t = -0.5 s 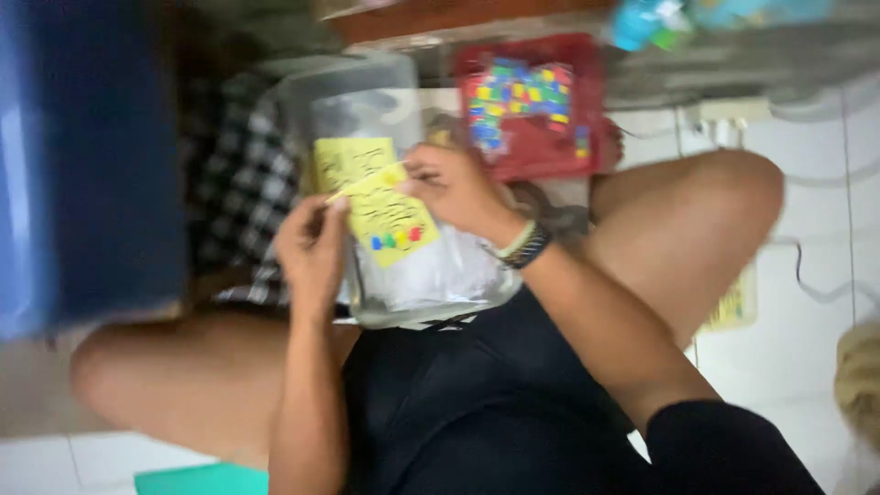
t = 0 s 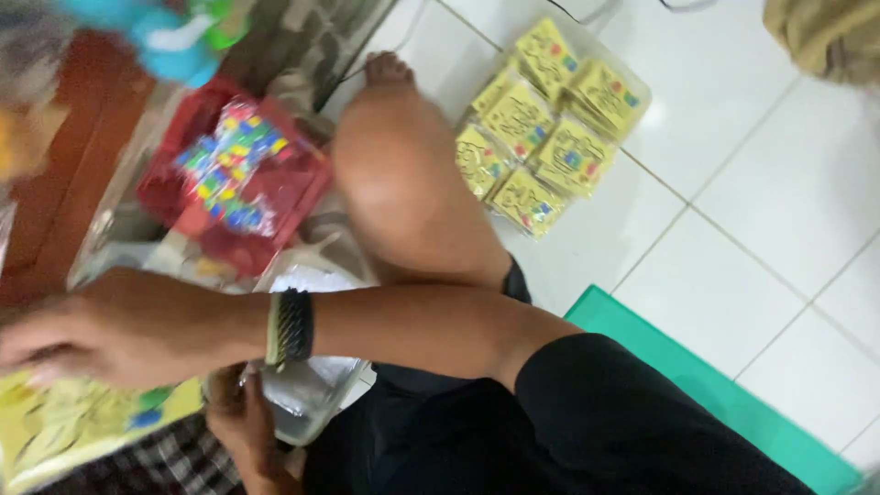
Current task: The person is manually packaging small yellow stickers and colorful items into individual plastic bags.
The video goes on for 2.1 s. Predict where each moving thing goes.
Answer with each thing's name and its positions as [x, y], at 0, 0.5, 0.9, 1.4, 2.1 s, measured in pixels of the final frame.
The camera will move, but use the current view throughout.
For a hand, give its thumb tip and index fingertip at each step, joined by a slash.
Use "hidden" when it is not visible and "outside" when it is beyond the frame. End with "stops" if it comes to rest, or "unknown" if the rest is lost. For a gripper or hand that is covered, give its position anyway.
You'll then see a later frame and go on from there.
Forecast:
bagged yellow picture card with colorful pieces: [89, 417] [463, 87] [530, 194] [525, 182] hidden
empty clear plastic bag: hidden hidden hidden [286, 406] [140, 422]
left hand: [250, 373]/[238, 364] [305, 402]/[277, 382] [297, 406]/[257, 396] [273, 429]/[258, 427] [174, 465]/[185, 455]
right hand: [50, 376]/[33, 375] [529, 67]/[531, 47] [543, 176]/[542, 169] [451, 192]/[442, 163] [218, 63]/[233, 67]

